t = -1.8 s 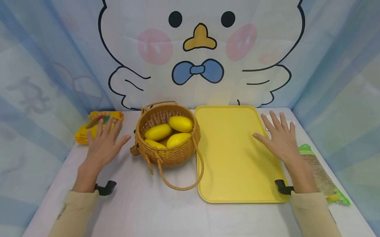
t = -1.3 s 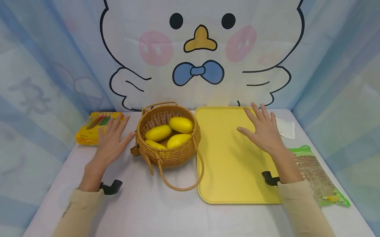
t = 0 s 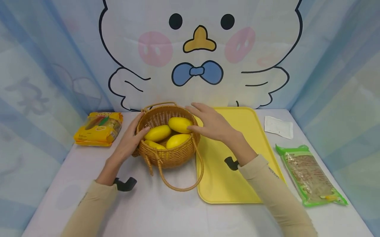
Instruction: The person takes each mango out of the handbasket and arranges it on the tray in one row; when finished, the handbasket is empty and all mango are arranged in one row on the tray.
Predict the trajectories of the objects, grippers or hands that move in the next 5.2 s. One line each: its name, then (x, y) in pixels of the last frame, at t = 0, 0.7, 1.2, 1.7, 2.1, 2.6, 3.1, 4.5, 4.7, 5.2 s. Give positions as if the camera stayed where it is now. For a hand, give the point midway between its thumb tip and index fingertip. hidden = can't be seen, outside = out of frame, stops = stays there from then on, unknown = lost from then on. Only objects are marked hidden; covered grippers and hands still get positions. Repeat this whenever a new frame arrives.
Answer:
yellow mango: (180, 124) (180, 124) (175, 125) (174, 125) (174, 126) (173, 126) (173, 124) (180, 107) (185, 105) (195, 102)
right hand: (188, 117) (171, 124) (173, 126) (174, 127) (175, 127) (175, 129) (173, 127) (183, 108) (187, 105) (197, 101)

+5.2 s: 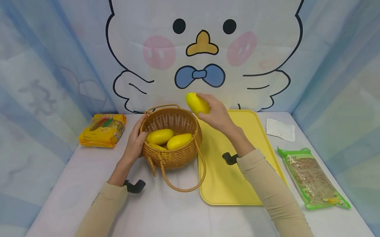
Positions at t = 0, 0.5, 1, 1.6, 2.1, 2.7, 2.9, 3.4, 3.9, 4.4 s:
yellow mango: (198, 104) (203, 109) (205, 113) (205, 120) stops
right hand: (200, 103) (206, 107) (207, 111) (209, 116) (212, 116) (209, 117) (209, 117) (211, 115) (208, 110) (199, 110)

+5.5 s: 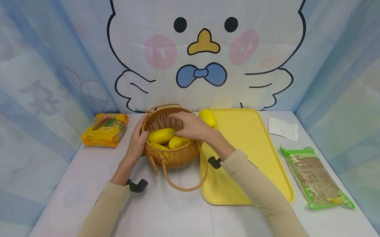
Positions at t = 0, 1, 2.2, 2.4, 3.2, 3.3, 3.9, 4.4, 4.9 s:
yellow mango: (179, 142) (176, 142) (175, 142) (174, 141) (171, 130) (173, 128) (179, 118) (187, 111) (193, 109)
right hand: (174, 125) (176, 138) (176, 141) (175, 141) (173, 130) (174, 128) (177, 118) (188, 110) (198, 109)

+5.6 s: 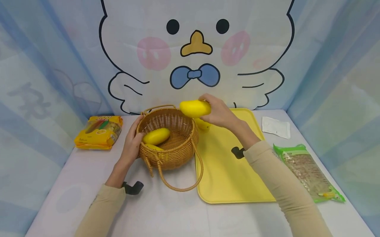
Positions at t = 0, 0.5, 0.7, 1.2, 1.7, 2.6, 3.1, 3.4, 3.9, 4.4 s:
yellow mango: (195, 109) (206, 106) (209, 107) (216, 111) (218, 114) (215, 117) stops
right hand: (201, 109) (209, 108) (211, 108) (217, 112) (220, 114) (218, 116) (213, 110) (203, 107) (185, 109) (170, 121)

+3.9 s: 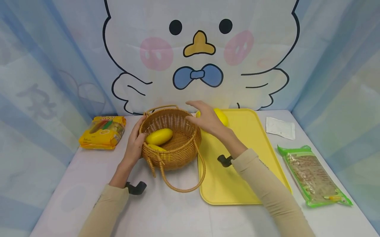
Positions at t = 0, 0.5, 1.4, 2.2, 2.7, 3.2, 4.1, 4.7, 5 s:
yellow mango: (157, 148) (157, 148) (157, 148) (157, 148) (156, 147) (155, 147) (156, 143) (160, 139) (164, 136)
right hand: (188, 110) (172, 122) (162, 140) (162, 147) (160, 146) (158, 146) (159, 143) (164, 137) (168, 134)

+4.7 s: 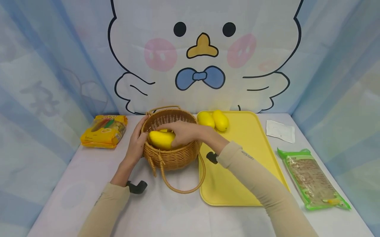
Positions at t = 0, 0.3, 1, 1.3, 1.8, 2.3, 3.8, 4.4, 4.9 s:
yellow mango: (162, 139) (166, 136) (176, 125) (182, 118) (191, 109) (204, 107) (235, 116) (236, 121) (237, 121)
right hand: (166, 137) (170, 134) (180, 122) (185, 116) (194, 107) (207, 105) (239, 113) (240, 119) (240, 118)

